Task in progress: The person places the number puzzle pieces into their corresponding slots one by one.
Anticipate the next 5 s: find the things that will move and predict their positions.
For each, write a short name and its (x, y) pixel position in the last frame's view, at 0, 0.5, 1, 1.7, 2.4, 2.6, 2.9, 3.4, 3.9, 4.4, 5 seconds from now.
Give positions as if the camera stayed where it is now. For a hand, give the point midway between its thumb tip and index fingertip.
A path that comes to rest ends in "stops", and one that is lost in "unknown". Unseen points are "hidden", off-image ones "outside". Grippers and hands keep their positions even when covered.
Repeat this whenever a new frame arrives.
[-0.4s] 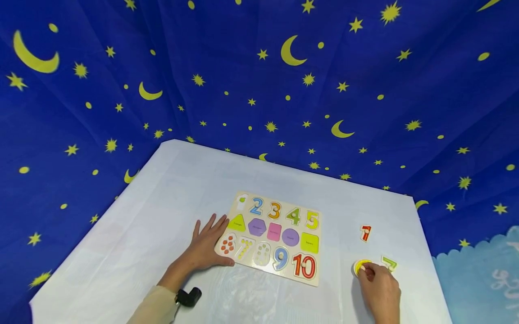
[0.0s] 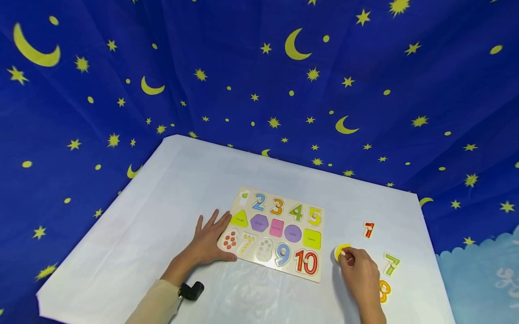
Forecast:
yellow number 6 puzzle piece: (342, 253) (317, 245) (292, 239) (284, 239) (271, 239) (269, 241) (265, 240) (255, 239) (244, 239) (236, 237) (232, 241)
right hand: (342, 254) (315, 247) (291, 242) (281, 241) (268, 243) (267, 243) (262, 242) (252, 241) (242, 239) (236, 237) (228, 241)

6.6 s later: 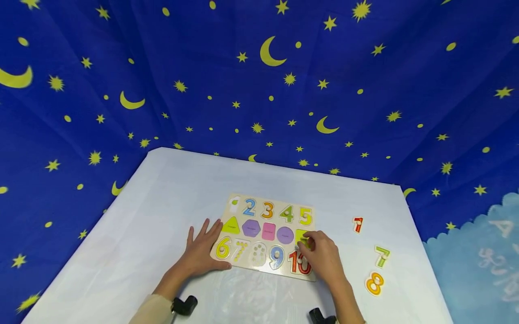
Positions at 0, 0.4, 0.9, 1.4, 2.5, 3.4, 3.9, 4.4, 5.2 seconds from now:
right hand: (299, 241) (310, 239) (315, 238) (322, 237) (345, 229) (362, 228) (359, 227) stops

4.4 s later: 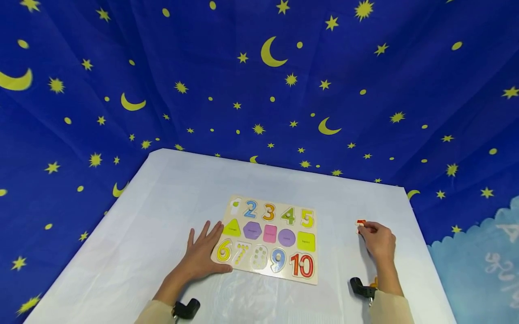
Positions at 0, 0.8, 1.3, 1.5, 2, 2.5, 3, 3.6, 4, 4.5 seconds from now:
red number 1 puzzle piece: (361, 226) (359, 226) (350, 226) (346, 226) (336, 225) (326, 223) (312, 218) (293, 213) (283, 212) (276, 210)
right hand: (362, 227) (361, 227) (352, 225) (349, 225) (337, 223) (328, 221) (312, 216) (293, 211) (284, 210) (275, 210)

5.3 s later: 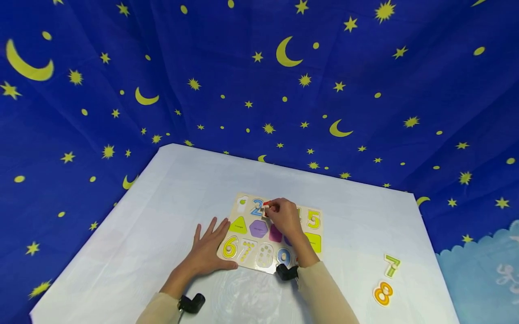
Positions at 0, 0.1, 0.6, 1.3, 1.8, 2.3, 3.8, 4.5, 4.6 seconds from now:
red number 1 puzzle piece: (267, 209) (265, 209) (257, 207) (250, 204) (246, 204) stops
right hand: (266, 207) (264, 208) (256, 206) (248, 202) (245, 202) (243, 204) (249, 199) (280, 214) (285, 217)

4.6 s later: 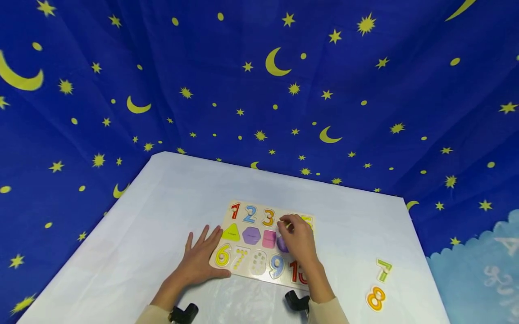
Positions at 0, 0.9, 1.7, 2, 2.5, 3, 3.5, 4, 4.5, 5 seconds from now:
right hand: (277, 223) (323, 253) (341, 261) (345, 264) (352, 270) (360, 277) (370, 286) (373, 293) stops

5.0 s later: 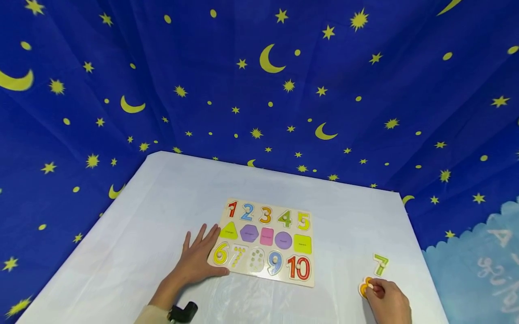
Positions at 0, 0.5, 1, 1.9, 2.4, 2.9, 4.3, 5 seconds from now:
orange number 8 puzzle piece: (367, 287) (359, 281) (349, 276) (332, 269) (319, 261) (309, 258) (273, 254) (258, 256)
right hand: (370, 289) (363, 282) (351, 276) (331, 267) (318, 260) (308, 256) (272, 252) (258, 253)

